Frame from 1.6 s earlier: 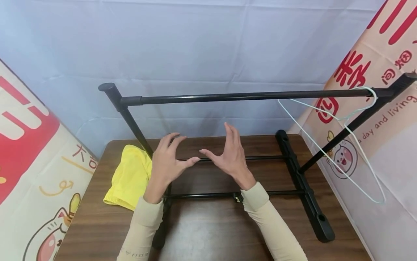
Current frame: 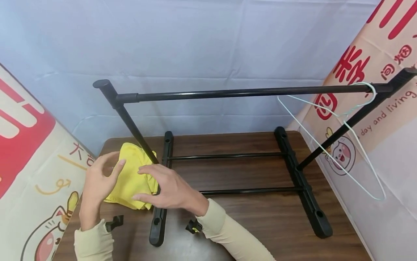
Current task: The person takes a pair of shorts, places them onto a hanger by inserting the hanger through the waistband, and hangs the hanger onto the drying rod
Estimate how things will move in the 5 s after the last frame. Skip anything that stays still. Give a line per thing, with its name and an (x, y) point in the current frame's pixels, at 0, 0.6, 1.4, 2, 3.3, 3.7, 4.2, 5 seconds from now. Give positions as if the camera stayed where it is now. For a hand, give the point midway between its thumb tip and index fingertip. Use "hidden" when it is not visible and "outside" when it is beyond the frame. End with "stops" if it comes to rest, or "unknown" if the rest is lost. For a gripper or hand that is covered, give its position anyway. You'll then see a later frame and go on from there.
yellow shorts: (133, 178) (133, 178) (137, 178) (134, 186) (155, 199) (185, 190) (203, 180) (198, 177)
left hand: (126, 157) (115, 152) (119, 164) (131, 170) (145, 189) (181, 179) (206, 172) (192, 168)
right hand: (141, 186) (120, 175) (141, 165) (139, 172) (154, 193) (188, 181) (206, 173) (224, 159)

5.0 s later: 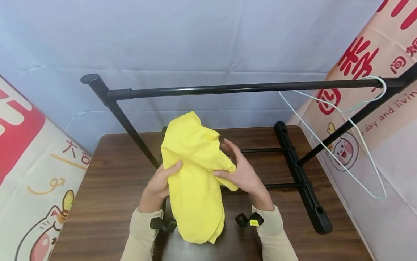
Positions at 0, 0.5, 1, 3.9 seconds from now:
yellow shorts: (195, 178) (198, 175) (210, 167) (209, 162)
right hand: (223, 155) (221, 159) (237, 153) (248, 163)

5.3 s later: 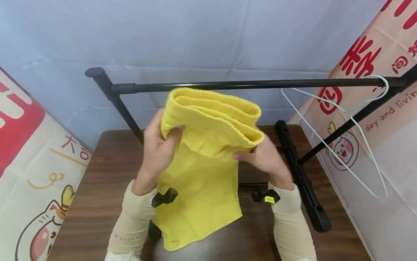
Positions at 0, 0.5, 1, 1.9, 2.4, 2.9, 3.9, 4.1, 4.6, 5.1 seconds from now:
yellow shorts: (203, 163) (154, 119) (167, 140) (204, 160) (206, 152) (203, 148) (214, 136) (225, 130) (226, 142) (217, 166)
left hand: (186, 118) (85, 79) (131, 108) (201, 137) (215, 165) (221, 152) (165, 116) (152, 115) (176, 134) (180, 159)
right hand: (237, 141) (240, 164) (234, 163) (229, 147) (235, 135) (233, 140) (288, 118) (300, 123) (293, 123) (272, 149)

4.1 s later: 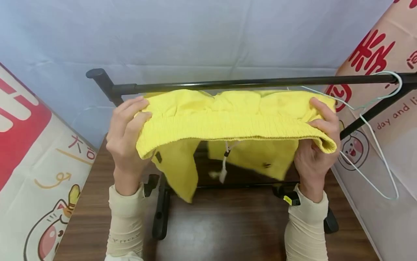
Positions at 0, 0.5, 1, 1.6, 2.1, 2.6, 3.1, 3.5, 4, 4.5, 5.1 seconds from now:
yellow shorts: (231, 130) (232, 142) (222, 166) (218, 165) (217, 166) (218, 167) (218, 166) (218, 166) (223, 171) (224, 174) (224, 175)
left hand: (156, 115) (181, 134) (185, 159) (192, 162) (192, 160) (197, 158) (196, 159) (196, 160) (197, 161) stops
right hand: (310, 122) (302, 121) (278, 149) (269, 153) (275, 151) (276, 154) (297, 145) (344, 129) (389, 110) (372, 104) (350, 100)

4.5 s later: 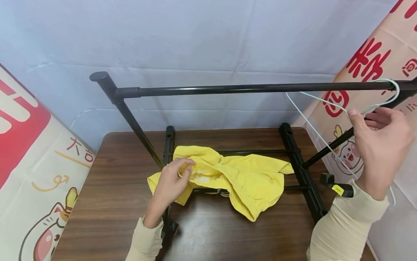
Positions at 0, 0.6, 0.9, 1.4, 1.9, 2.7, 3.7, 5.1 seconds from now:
yellow shorts: (225, 178) (225, 178) (225, 179) (225, 179) (225, 178) (225, 178) (222, 178) (221, 170)
light blue wire hanger: (351, 133) (348, 131) (345, 130) (338, 125) (339, 114) (307, 144) (261, 156) (234, 177)
right hand: (370, 110) (349, 105) (349, 106) (341, 105) (353, 96) (324, 141) (291, 172) (258, 179)

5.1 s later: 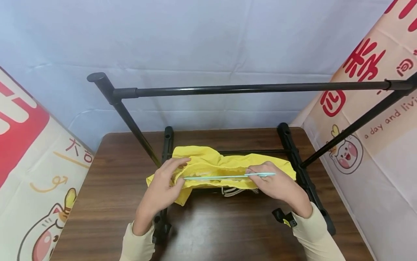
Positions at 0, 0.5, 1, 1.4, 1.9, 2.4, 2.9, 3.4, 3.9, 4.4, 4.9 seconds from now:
yellow shorts: (218, 170) (222, 174) (221, 176) (219, 176) (219, 167) (156, 138) (167, 149) (183, 160) (208, 169) (192, 153) (205, 181)
light blue wire hanger: (231, 177) (228, 178) (230, 179) (226, 175) (166, 162) (69, 152) (84, 155) (105, 157) (120, 159) (121, 150) (182, 162)
left hand: (191, 168) (202, 173) (208, 183) (200, 182) (153, 180) (102, 179) (108, 183) unknown
right hand: (256, 178) (248, 179) (246, 180) (253, 169) (286, 150) (272, 159) (237, 152) (268, 152) (319, 154) (302, 156) (285, 161)

